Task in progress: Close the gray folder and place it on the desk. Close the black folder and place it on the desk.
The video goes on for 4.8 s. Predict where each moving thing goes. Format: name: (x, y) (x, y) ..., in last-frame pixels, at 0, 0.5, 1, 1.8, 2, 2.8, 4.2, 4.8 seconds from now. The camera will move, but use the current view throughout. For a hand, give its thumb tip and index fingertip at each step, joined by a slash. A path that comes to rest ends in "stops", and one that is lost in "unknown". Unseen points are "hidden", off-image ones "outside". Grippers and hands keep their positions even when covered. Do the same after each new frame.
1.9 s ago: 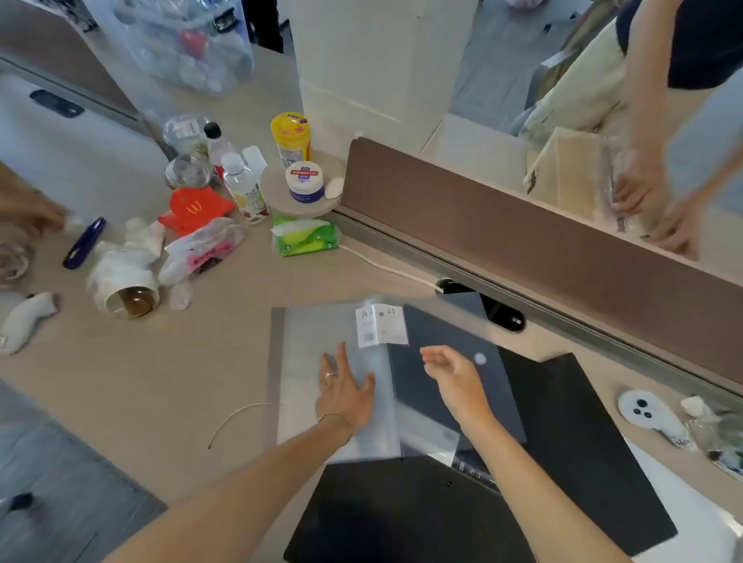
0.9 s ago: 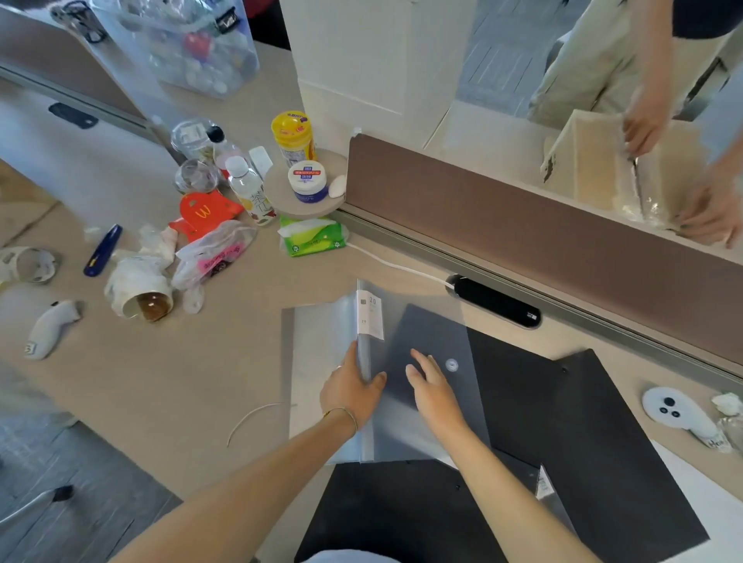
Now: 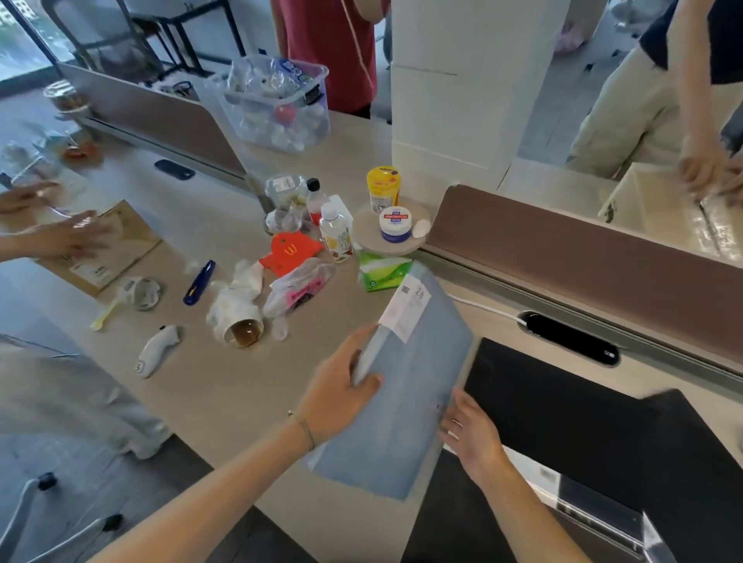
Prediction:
gray translucent folder: (397, 389) (375, 367) (373, 371) (347, 359) stops
black folder with white spine label: (528, 459) (528, 459) (528, 459) (528, 459) (567, 499) (626, 553) (576, 441) (524, 440)
left hand: (376, 376)/(379, 327) (334, 351)/(329, 319) (342, 351)/(324, 322) (434, 408)/(433, 370) (454, 438)/(451, 406) (489, 436)/(482, 401) (529, 427)/(478, 376) (458, 415)/(456, 387)
right hand: (455, 400)/(448, 390) (421, 377)/(437, 364) (407, 366)/(425, 356) (526, 436)/(536, 412) (598, 500)/(606, 470) (684, 525)/(668, 497) (590, 491)/(588, 461) (585, 449)/(595, 419)

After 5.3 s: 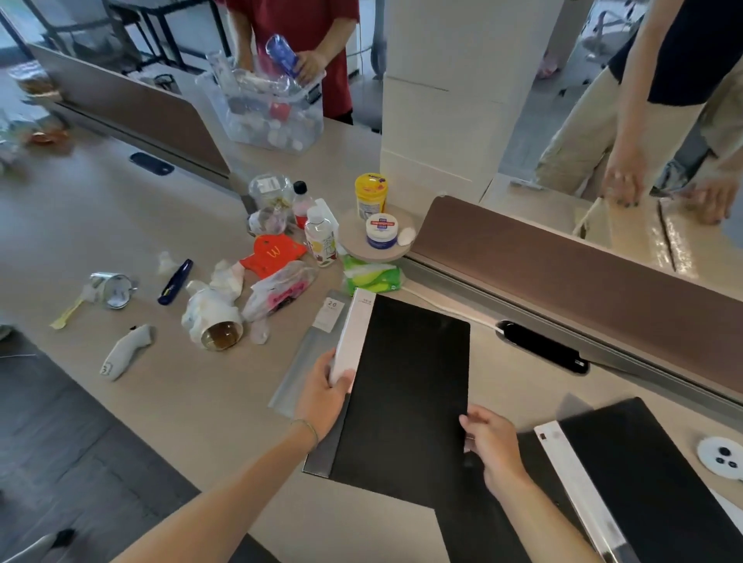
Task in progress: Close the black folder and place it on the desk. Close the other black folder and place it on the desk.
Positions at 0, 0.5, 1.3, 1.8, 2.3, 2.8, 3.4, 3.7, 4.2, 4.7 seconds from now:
black folder with white spine label: (397, 395) (359, 373) (354, 375) (329, 354) stops
black folder with white spine label: (615, 493) (615, 493) (615, 493) (615, 493) (565, 516) (567, 525) (558, 453) (523, 412) (500, 384) (466, 418)
left hand: (350, 371)/(342, 350) (309, 347)/(307, 330) (309, 339)/(303, 323) (412, 364)/(410, 337) (563, 439)/(555, 411) (577, 447)/(566, 422) (558, 394)/(545, 356) (583, 424)/(537, 376) (506, 410)/(454, 368) (452, 421)/(443, 375)
right hand: (464, 421)/(455, 412) (393, 397)/(389, 372) (384, 393)/(388, 365) (500, 427)/(504, 393) outside outside (715, 543)/(701, 532) (637, 493)/(625, 483) (566, 504)/(572, 516) (552, 489)/(537, 480)

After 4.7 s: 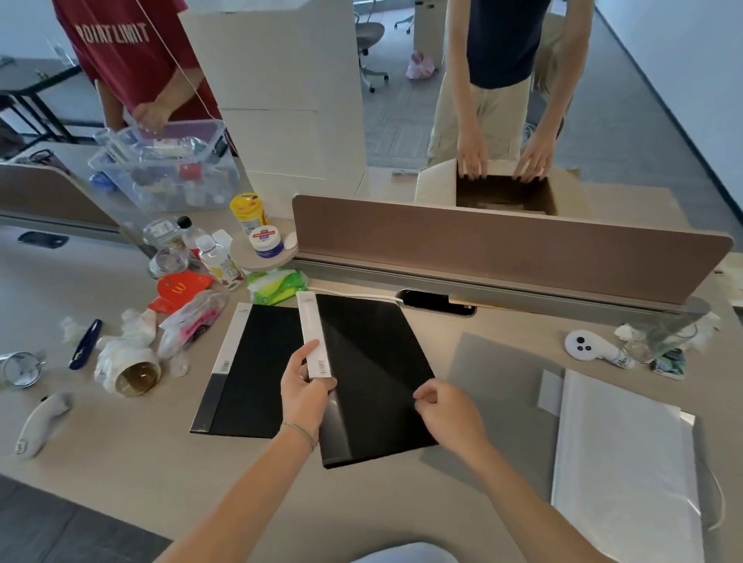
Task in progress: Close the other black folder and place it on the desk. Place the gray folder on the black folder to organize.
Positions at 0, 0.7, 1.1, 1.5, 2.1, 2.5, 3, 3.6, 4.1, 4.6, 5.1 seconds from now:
black folder with white spine label: (366, 377) (308, 388) (283, 378) (287, 378) (277, 375) (252, 367) stops
gray translucent folder: (575, 447) (575, 447) (575, 447) (575, 447) (575, 447) (575, 447) (575, 447) (575, 447) (545, 442) (574, 455) (571, 458)
left hand: (333, 377)/(317, 341) (259, 385)/(247, 349) (230, 360)/(223, 344) (232, 353)/(225, 346) (233, 341)/(223, 323) (304, 327)/(293, 305) (418, 366)/(416, 349) (446, 405)/(448, 399) (436, 414)/(451, 408) (530, 417)/(547, 411) (531, 447)/(533, 429)
right hand: (421, 404)/(411, 401) (356, 376)/(341, 360) (304, 372)/(328, 342) (292, 372)/(323, 342) (302, 370)/(321, 334) (341, 339)/(353, 314) (490, 393)/(504, 373) (540, 444)/(534, 421) (534, 463)/(526, 428) (562, 400)/(559, 365) (680, 461)/(676, 432)

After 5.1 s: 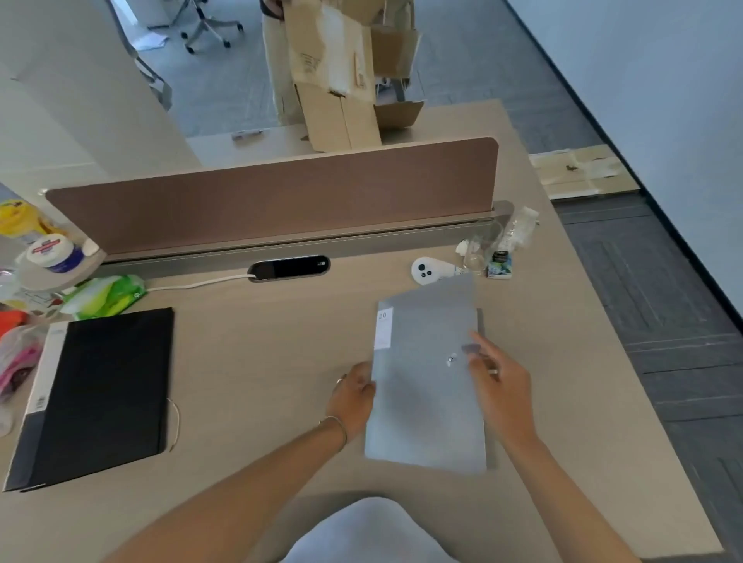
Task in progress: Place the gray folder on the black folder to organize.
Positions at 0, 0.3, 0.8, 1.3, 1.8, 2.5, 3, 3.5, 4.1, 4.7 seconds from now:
gray translucent folder: (427, 377) (433, 383) (434, 389) (422, 379) (322, 380) (153, 397) (120, 390) (128, 390) (144, 400) (159, 353)
left hand: (369, 385)/(375, 367) (370, 376)/(372, 360) (394, 364)/(387, 367) (372, 363)/(368, 357) (252, 380)/(251, 369) (73, 407)/(61, 381) (48, 393)/(32, 372) (56, 392)/(43, 386) (74, 394)/(83, 387) (50, 384)/(36, 358)
right hand: (474, 358)/(469, 333) (491, 386)/(490, 357) (486, 391)/(500, 365) (474, 391)/(480, 364) (347, 372)/(366, 346) (172, 383)/(163, 368) (121, 381)/(151, 368) (139, 383)/(148, 363) (156, 392)/(157, 370) (168, 343)/(180, 349)

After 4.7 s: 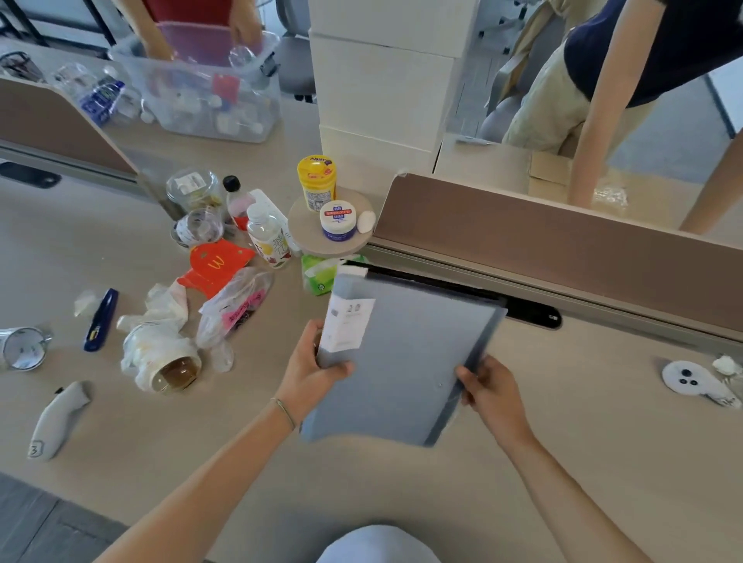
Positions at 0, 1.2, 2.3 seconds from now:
gray translucent folder: (401, 358) (529, 431) outside
left hand: (350, 370)/(341, 337) (492, 400)/(484, 388) (723, 482)/(681, 462)
right hand: (460, 370)/(470, 381) (608, 427)/(613, 441) outside

